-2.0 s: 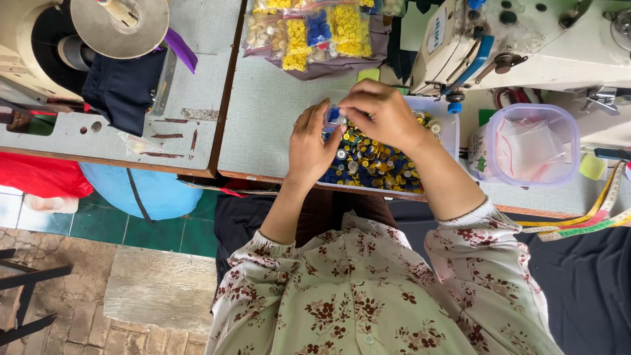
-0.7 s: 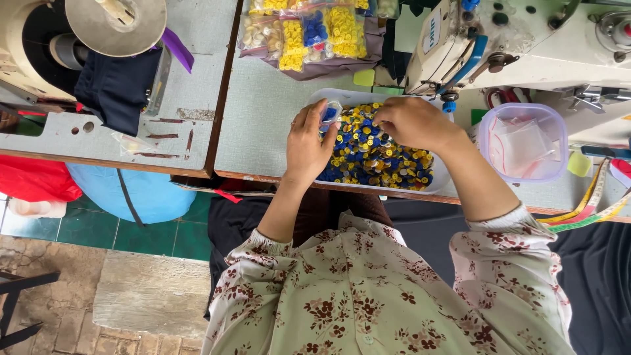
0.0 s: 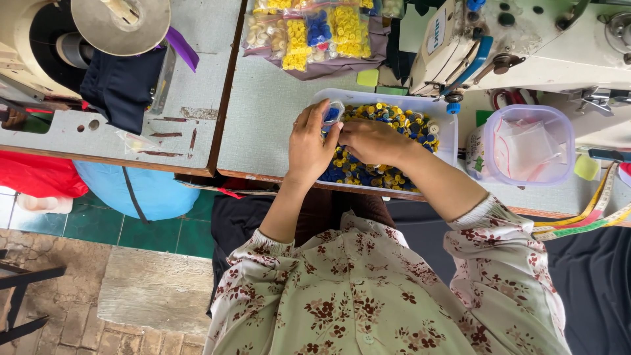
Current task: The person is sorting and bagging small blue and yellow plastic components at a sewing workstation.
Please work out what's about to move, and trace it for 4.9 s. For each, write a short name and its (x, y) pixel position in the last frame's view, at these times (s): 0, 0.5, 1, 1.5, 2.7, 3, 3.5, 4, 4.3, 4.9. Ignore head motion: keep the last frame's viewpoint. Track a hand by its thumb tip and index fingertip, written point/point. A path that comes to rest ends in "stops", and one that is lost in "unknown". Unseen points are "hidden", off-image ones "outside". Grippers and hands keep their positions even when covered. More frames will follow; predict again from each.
small zip bag full of blue buttons: (332, 114) (332, 115) (333, 115) (333, 117) (337, 128) (349, 132) (353, 133) (348, 135) stops
small blue button: hidden (356, 111) (352, 130) hidden hidden hidden hidden hidden hidden hidden
left hand: (340, 123)/(329, 100) (340, 125)/(329, 103) (340, 125)/(329, 102) (340, 124)/(329, 102) (345, 144)/(337, 116) (348, 151)/(342, 104) (350, 148)/(348, 125) (344, 123)/(343, 122) (345, 128)/(342, 124) (349, 129)/(346, 128)
right hand: (345, 148)/(337, 141) (361, 111)/(357, 111) (355, 139)/(351, 130) (343, 108)/(335, 105) (347, 147)/(342, 137) (366, 125)/(349, 127) (367, 133)/(362, 133) (362, 125)/(363, 119) (361, 126)/(361, 123) (357, 129)/(358, 129)

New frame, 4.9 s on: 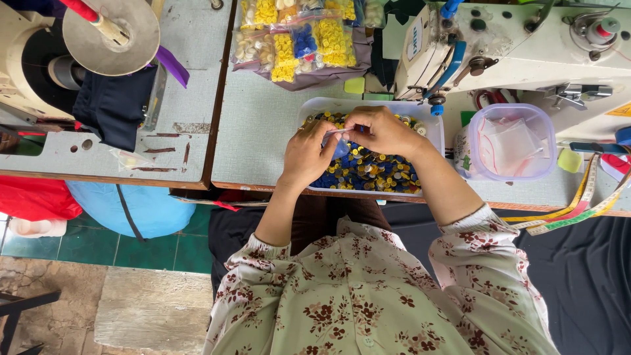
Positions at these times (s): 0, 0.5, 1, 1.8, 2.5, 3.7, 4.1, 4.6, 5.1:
small zip bag full of blue buttons: (339, 144) (341, 143) (342, 138) (332, 129) (351, 142) (323, 56) (329, 38) (314, 36) (317, 27)
left hand: (337, 135)/(334, 135) (337, 134)/(333, 133) (336, 133)/(331, 134) (330, 134)/(323, 100) (330, 125)/(315, 99) (330, 127)/(315, 98) (317, 127)/(304, 99) (312, 130)/(302, 103) (308, 126)/(301, 97)
right hand: (345, 135)/(346, 134) (347, 129)/(345, 131) (349, 126)/(345, 130) (342, 140)/(336, 105) (352, 133)/(351, 128) (343, 72)/(345, 43) (342, 50)/(333, 47) (328, 65)/(326, 44) (354, 149)/(350, 142)

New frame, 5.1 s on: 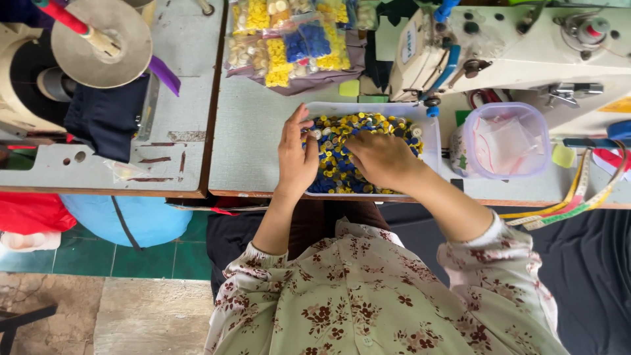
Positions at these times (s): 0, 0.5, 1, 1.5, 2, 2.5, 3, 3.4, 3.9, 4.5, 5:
small clear zip bag: hidden hidden (402, 154) (330, 137) (326, 130) (331, 138) stops
small blue button: hidden hidden hidden hidden hidden hidden (362, 138) (337, 128) hidden hidden hidden
left hand: (309, 134)/(301, 106) (314, 131)/(312, 108) (359, 168)/(333, 111) (344, 147)/(328, 114) (336, 138)/(320, 109) (339, 150)/(331, 122) (339, 149)/(331, 121) (341, 147)/(331, 117) stops
right hand: (355, 156)/(352, 149) (486, 146)/(497, 132) (420, 146)/(413, 144) (349, 133)/(330, 139) (367, 130)/(360, 136) (370, 145)/(361, 142) (364, 144)/(356, 139) (340, 133)/(337, 129) (355, 126)/(349, 126) (341, 132)/(335, 131) (361, 139)/(357, 137)

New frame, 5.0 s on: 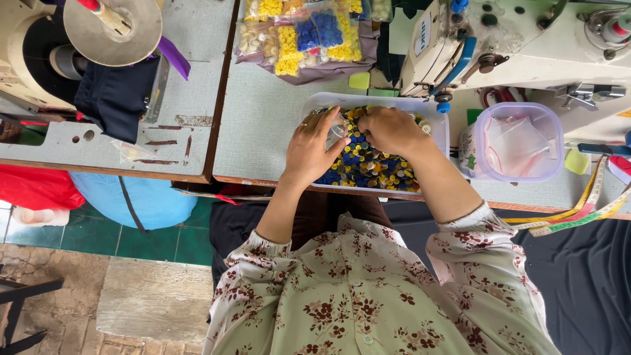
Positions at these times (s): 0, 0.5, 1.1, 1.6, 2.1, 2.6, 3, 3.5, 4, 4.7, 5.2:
right hand: (369, 135)/(365, 132) (361, 136)/(360, 135) (364, 128)/(360, 129) (361, 133)/(359, 131) (347, 129)/(339, 125) (350, 141)/(348, 136) (355, 131)/(355, 136) (352, 130)/(350, 127) (353, 116)/(351, 114) (360, 146)/(351, 145) (346, 143)/(341, 141)

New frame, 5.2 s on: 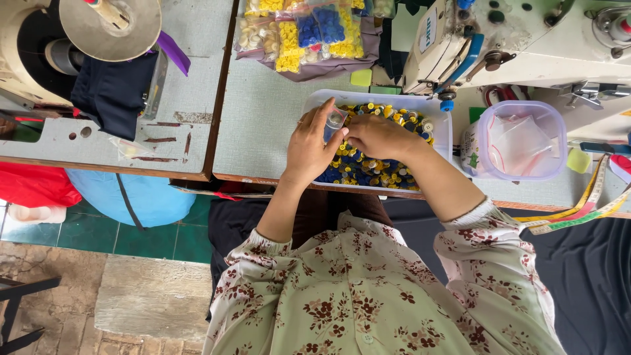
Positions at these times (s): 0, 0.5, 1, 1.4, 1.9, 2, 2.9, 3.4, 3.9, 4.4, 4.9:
right hand: (347, 141)/(342, 139) (355, 110)/(348, 104) (346, 120)/(340, 119) (366, 157)/(363, 153) (360, 133)/(357, 136) (359, 139)/(353, 147) (357, 142)/(353, 140) (351, 117)/(338, 120) (351, 160)/(347, 154) (357, 139)/(353, 142) (355, 109)/(354, 106)

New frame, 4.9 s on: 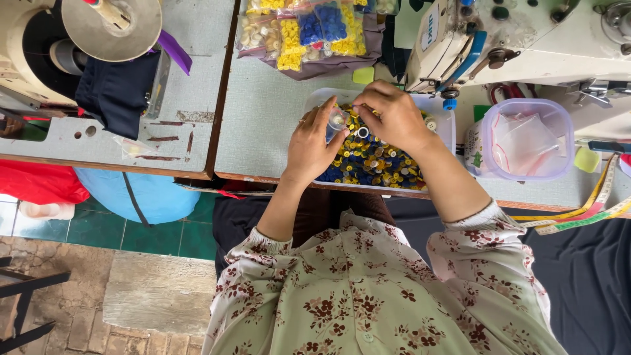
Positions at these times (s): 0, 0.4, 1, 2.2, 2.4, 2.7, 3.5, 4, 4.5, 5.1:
small clear zip bag: (336, 122) (333, 123) (319, 113) (331, 119) stops
small blue button: hidden hidden hidden (356, 120) (339, 112) hidden hidden hidden hidden hidden
left hand: (346, 131)/(336, 99) (344, 132)/(336, 98) (329, 115)/(308, 87) (341, 126)/(328, 94) stops
right hand: (357, 107)/(355, 105) (348, 126)/(334, 128) (329, 147)/(323, 138) (359, 119)/(350, 115) (338, 112)/(331, 105) (353, 109)/(335, 103) (343, 145)/(338, 146) (349, 111)/(339, 108) (340, 159)/(330, 148) (346, 148)/(343, 150)

